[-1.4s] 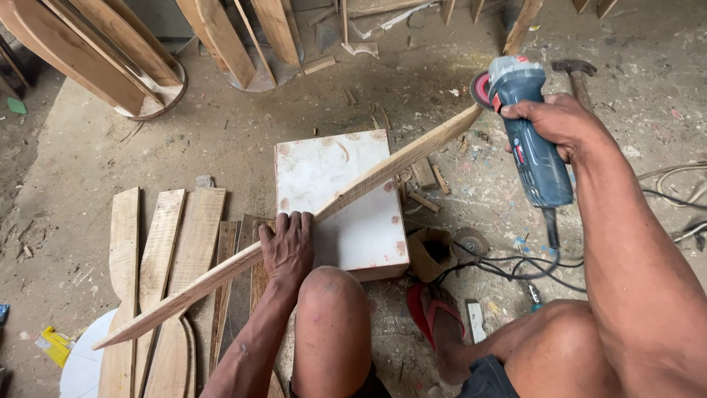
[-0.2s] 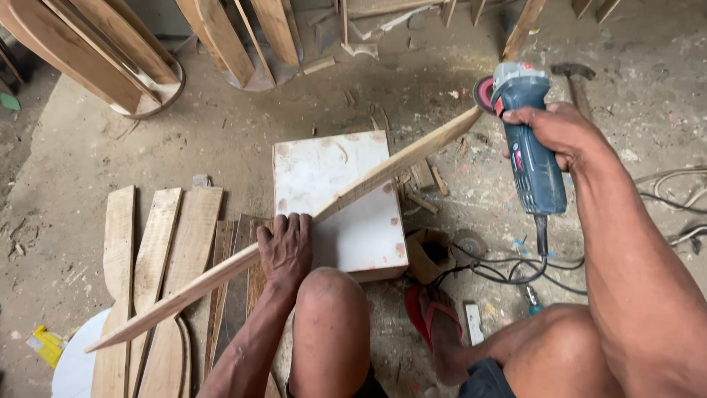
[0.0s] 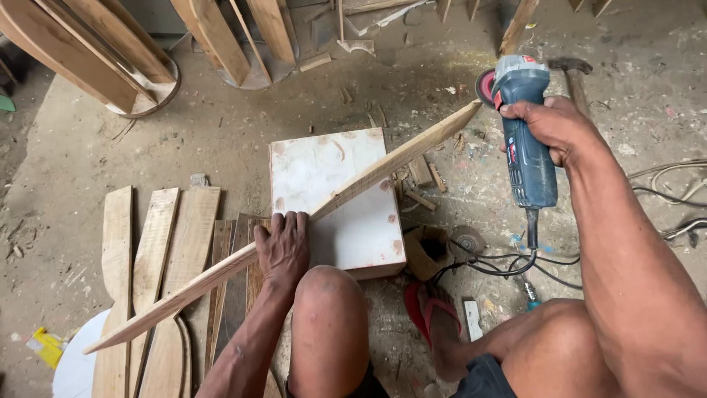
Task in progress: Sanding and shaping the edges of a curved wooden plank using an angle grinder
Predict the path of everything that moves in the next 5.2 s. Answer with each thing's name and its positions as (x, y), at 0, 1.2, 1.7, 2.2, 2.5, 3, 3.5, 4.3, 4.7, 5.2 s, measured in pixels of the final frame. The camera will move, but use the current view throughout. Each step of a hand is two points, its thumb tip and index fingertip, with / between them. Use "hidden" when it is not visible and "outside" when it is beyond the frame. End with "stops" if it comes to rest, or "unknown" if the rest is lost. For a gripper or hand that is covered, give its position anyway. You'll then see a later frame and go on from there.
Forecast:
blue angle grinder: (526, 137) (545, 157) (531, 158) (527, 151) (525, 150) (527, 152) (524, 146) (523, 138) stops
pale curved wooden plank: (304, 221) (292, 212) (297, 218) (305, 221) stops
left hand: (299, 227)/(297, 222) (287, 224)/(286, 212) (293, 227)/(287, 223) (299, 228)/(299, 224) stops
right hand: (508, 112)/(522, 117) (539, 125)/(546, 138) (519, 129)/(529, 139) (513, 123)/(526, 132) (511, 124)/(522, 130) (514, 128)/(530, 132) (510, 122)/(520, 126) (507, 116)/(516, 121) (505, 112)/(517, 118) (511, 114)/(515, 120)

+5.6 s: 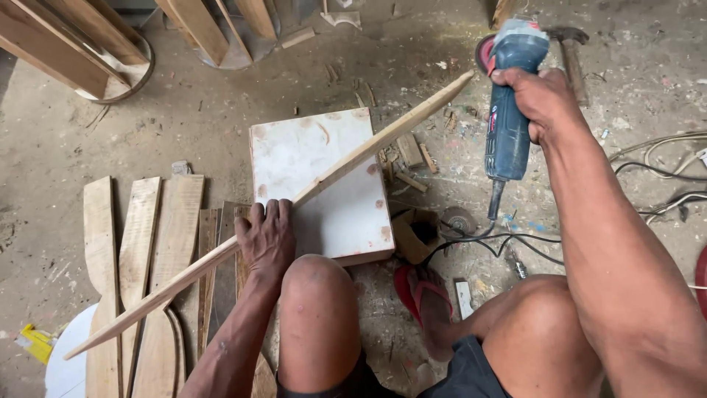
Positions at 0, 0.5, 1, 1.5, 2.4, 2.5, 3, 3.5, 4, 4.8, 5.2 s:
blue angle grinder: (510, 104) (543, 121) (457, 160) (381, 225) (408, 203) (418, 190) (456, 122) (491, 57) (406, 149) (366, 165) (429, 88)
pale curved wooden plank: (289, 207) (289, 211) (305, 215) (313, 213) (310, 206) (308, 207) (305, 199) (307, 200) (286, 193) stops
left hand: (282, 214)/(279, 209) (239, 241)/(243, 228) (266, 291)/(267, 252) (286, 283)/(276, 251) (286, 284)/(272, 250) (295, 279)/(271, 251) (265, 283)/(264, 249) (280, 302)/(263, 251) (226, 240)/(218, 210) (231, 250)/(222, 217) (228, 248)/(222, 215)
right hand: (502, 76)/(515, 87) (536, 101)/(537, 99) (438, 179)/(447, 143) (375, 247)/(365, 199) (387, 215)/(394, 188) (399, 201)/(401, 172) (439, 126)/(441, 112) (476, 53)/(488, 42) (396, 176)/(397, 141) (346, 188)/(351, 158) (410, 95)/(420, 79)

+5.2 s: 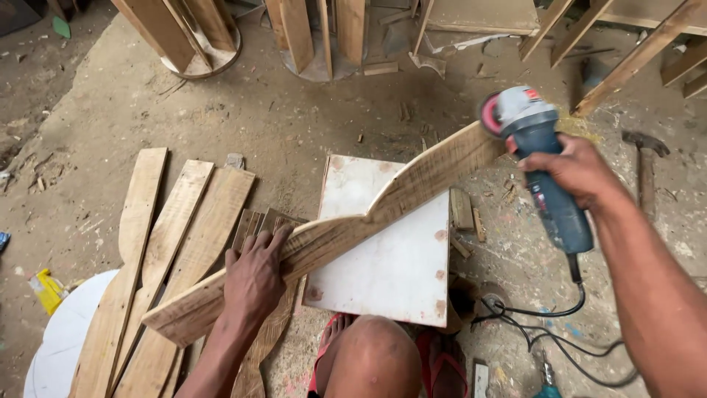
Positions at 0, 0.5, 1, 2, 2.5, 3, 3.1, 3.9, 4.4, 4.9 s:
blue angle grinder: (547, 168) (574, 252) (606, 351) (699, 395) (683, 392) (672, 393) (657, 385) (454, 298) (522, 269) (611, 251)
pale curved wooden plank: (362, 226) (375, 227) (398, 233) (382, 227) (381, 214) (383, 219) (383, 228) (390, 223) (383, 227) (376, 229)
left hand: (284, 265)/(286, 229) (295, 250)/(295, 214) (308, 236)/(314, 223) (272, 283)/(262, 270) (274, 252)/(273, 214) (293, 239)/(290, 218) (326, 243)/(323, 225) (358, 228)/(359, 224) (344, 232)/(348, 229) (353, 246)/(348, 242)

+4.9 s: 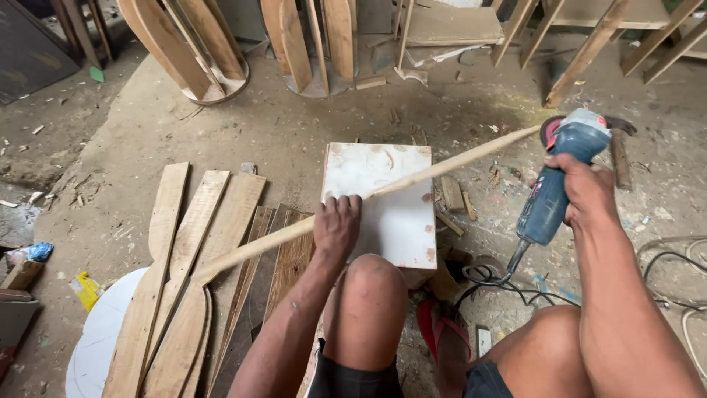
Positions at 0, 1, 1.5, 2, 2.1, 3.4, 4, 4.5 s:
blue angle grinder: (558, 179) hidden hidden hidden (525, 189) (415, 214) (409, 235) (412, 227)
pale curved wooden plank: (368, 193) (245, 143) (244, 113) (351, 155) (377, 160) (363, 177) (353, 193) (339, 201)
left hand: (350, 210)/(346, 206) (243, 204)/(224, 219) (112, 112)/(115, 118) (283, 209)/(288, 202) (311, 206)/(313, 198) (331, 225)/(317, 214) (312, 242)/(298, 228) (268, 266)/(272, 254)

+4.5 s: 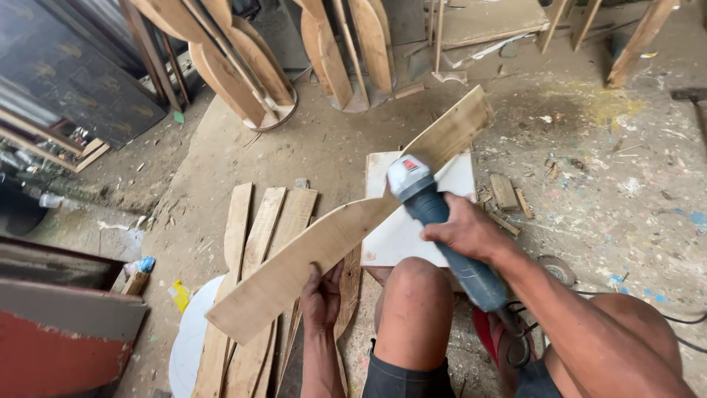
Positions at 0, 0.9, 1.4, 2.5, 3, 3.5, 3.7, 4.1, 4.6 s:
blue angle grinder: (442, 229) (445, 228) (480, 213) hidden hidden (634, 261) (649, 244) (620, 229) (487, 218)
pale curved wooden plank: (381, 208) (379, 215) (357, 238) (215, 295) stops
rough brown curved wooden plank: (347, 298) (347, 298) (347, 298) (293, 357) (310, 356) (266, 297) (262, 259) (398, 200) (397, 203)
left hand: (313, 267)/(316, 256) (282, 273)/(273, 257) (265, 293)/(266, 276) (325, 386)/(306, 371) outside/(313, 397) (275, 338)/(272, 350) (283, 275)/(278, 295) (379, 208)/(359, 200) (387, 215)/(372, 204)
right hand: (420, 238)/(428, 213) (433, 249)/(430, 210) (464, 217)/(462, 201) unknown

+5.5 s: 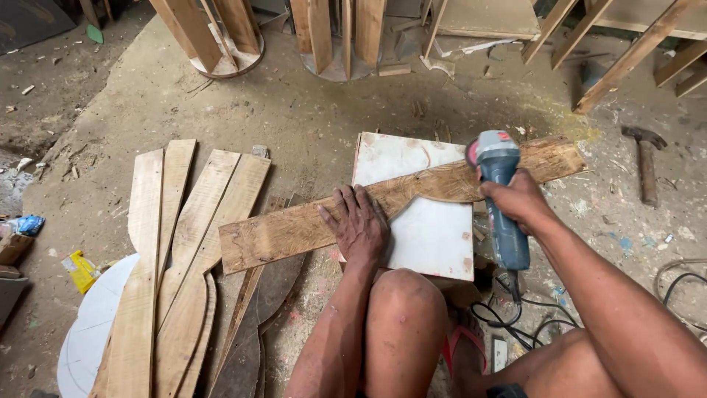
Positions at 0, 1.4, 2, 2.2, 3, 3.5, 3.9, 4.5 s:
blue angle grinder: (503, 199) (467, 212) (490, 201) (535, 190) (445, 223) (539, 195) (474, 206) (481, 205)
right hand: (481, 189)/(497, 186) (442, 210)/(459, 197) (458, 197)/(479, 186) (509, 185)/(531, 182) (421, 224)/(440, 204) (506, 188)/(527, 184) (438, 208)/(463, 192) (449, 199)/(470, 188)

